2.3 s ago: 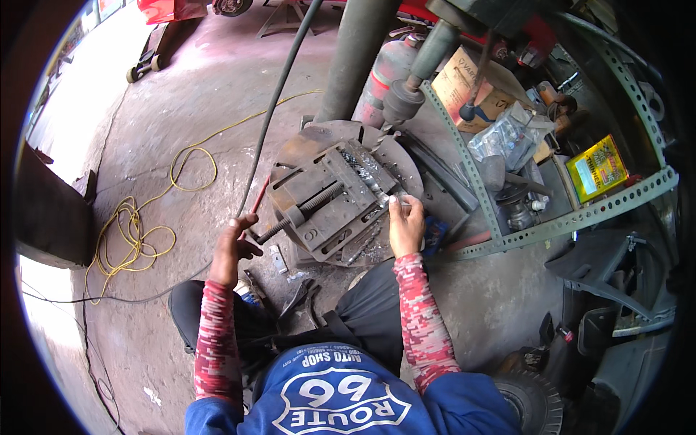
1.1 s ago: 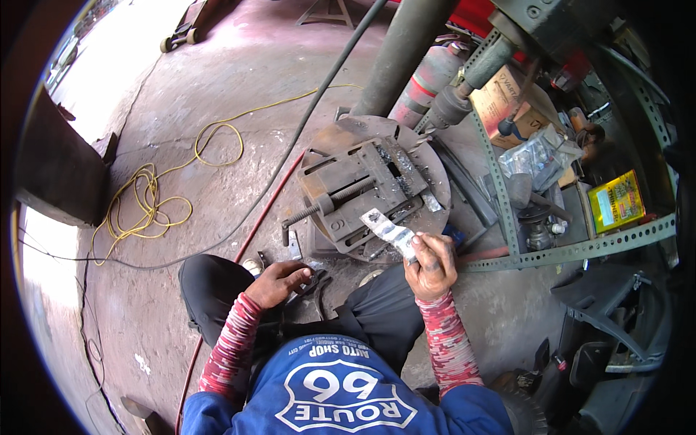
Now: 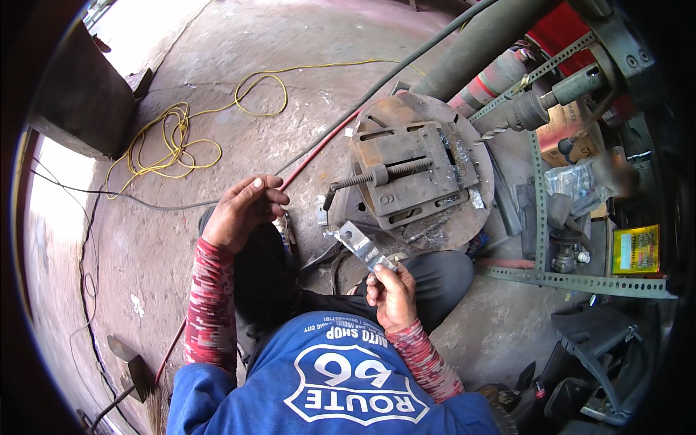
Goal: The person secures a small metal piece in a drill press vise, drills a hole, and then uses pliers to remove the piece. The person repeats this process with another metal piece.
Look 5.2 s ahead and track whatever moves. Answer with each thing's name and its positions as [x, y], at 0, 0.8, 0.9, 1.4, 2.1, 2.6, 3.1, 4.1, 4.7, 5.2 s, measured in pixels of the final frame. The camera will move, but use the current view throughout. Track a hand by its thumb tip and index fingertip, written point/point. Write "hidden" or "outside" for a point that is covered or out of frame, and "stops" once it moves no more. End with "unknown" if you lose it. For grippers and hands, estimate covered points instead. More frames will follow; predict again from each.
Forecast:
bent metal bracket with hole: [363, 248] [319, 212] [313, 218] stops
bent shiny metal bracket: [475, 198] [475, 198] [475, 198] [475, 198] [482, 196] [484, 204] [463, 193] [452, 175] stops
left hand: [260, 181]/[279, 183] [239, 191]/[265, 192] [237, 191]/[263, 192] [257, 172]/[278, 177] [255, 171]/[273, 174] [256, 171]/[273, 175] [298, 200]/[306, 204] [299, 165]/[300, 181] [332, 181]/[330, 190] [336, 207]/[331, 192]
right hand: [379, 265]/[379, 269] [326, 226]/[321, 237] [324, 226]/[320, 238] [467, 239]/[463, 233] [487, 210]/[493, 207] [488, 216]/[490, 217] [475, 210]/[470, 211] [459, 189]/[455, 194] stops

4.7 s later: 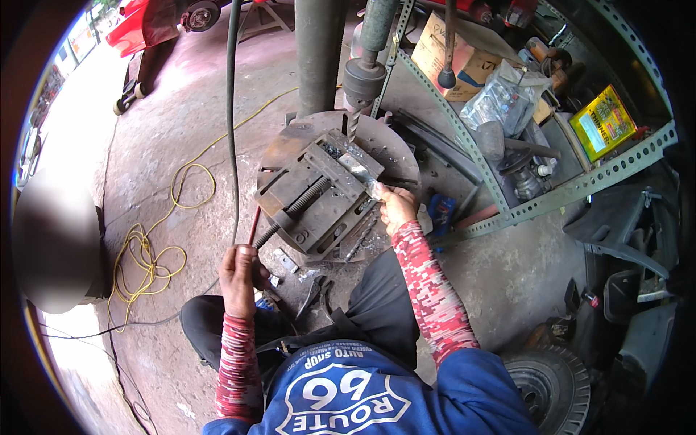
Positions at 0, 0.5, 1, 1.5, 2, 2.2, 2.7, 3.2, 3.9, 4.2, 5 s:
left hand: [248, 248]/[253, 254] [275, 261]/[266, 250] [223, 242]/[234, 255] [266, 255]/[273, 264] [274, 257]/[276, 257] [257, 248]/[271, 257] [246, 243]/[253, 242] [273, 258]/[272, 258] [244, 243]/[251, 244] [272, 260]/[274, 262] [249, 248]/[252, 250]

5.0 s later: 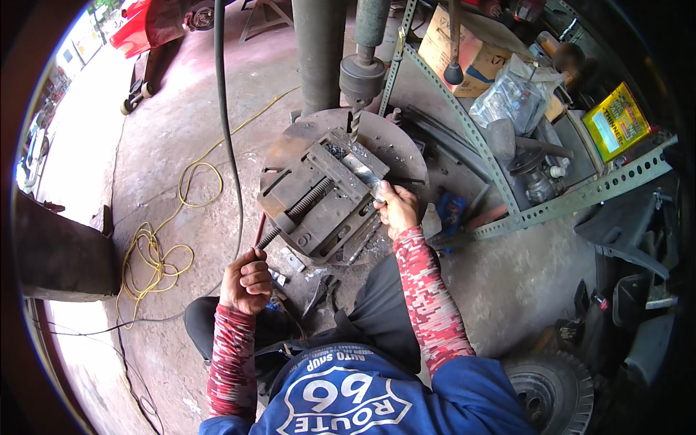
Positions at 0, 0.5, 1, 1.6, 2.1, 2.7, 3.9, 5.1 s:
left hand: [251, 250]/[254, 253] [248, 250]/[256, 246] [271, 261]/[272, 263] [250, 249]/[253, 256] [264, 254]/[267, 256] [267, 256]/[265, 248] [251, 236]/[265, 246] [246, 223]/[256, 240]
right hand: [383, 179]/[378, 192] [385, 181]/[379, 191] [385, 180]/[380, 193] [378, 183]/[378, 193] [378, 182]/[379, 193] [379, 183]/[379, 194] [385, 181]/[385, 194] [373, 189]/[377, 204]

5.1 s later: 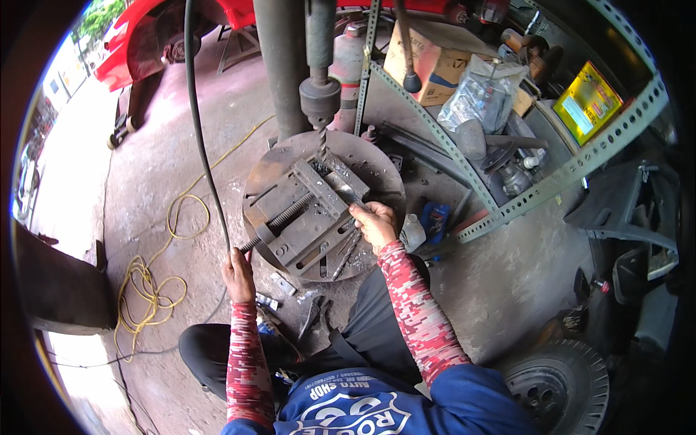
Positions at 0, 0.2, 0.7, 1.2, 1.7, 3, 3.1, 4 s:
drill press feed lever with ball knobs: [406, 41] [406, 41] [406, 41] outside [446, 30] hidden hidden [471, 21]
right hand: [351, 205]/[357, 219] [347, 206]/[356, 221] [420, 137]/[438, 127] unknown

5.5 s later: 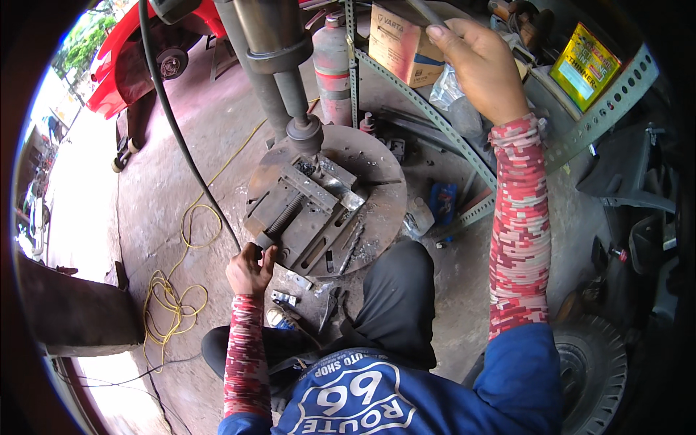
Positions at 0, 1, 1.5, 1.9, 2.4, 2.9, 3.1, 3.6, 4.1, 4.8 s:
drill press feed lever with ball knobs: [430, 15] [420, 25] [412, 13] [415, 11] [405, 2] [413, 11] [428, 23] [432, 28] [427, 31] [431, 36]
right hand: [432, 30]/[441, 48] [425, 34]/[427, 36] [416, 33]/[423, 44] [432, 35]/[438, 46] [415, 37]/[425, 42] [420, 33]/[429, 42] [430, 33]/[435, 41] stops

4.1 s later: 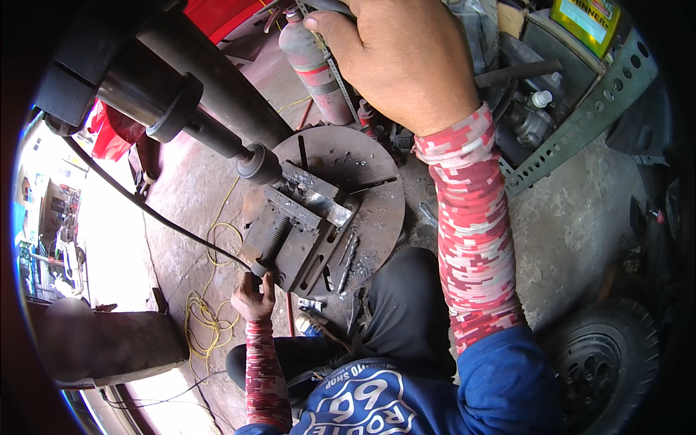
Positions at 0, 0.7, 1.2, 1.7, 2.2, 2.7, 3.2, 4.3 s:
drill press feed lever with ball knobs: [329, 5] [338, 10] [343, 12] [339, 10] [341, 3] outside outside outside
right hand: [330, 10]/[347, 18] [329, 9]/[349, 19] [324, 8]/[345, 16] [317, 15]/outside [312, 21]/[339, 8] [320, 11]/outside [327, 11]/outside [328, 14]/[350, 4]

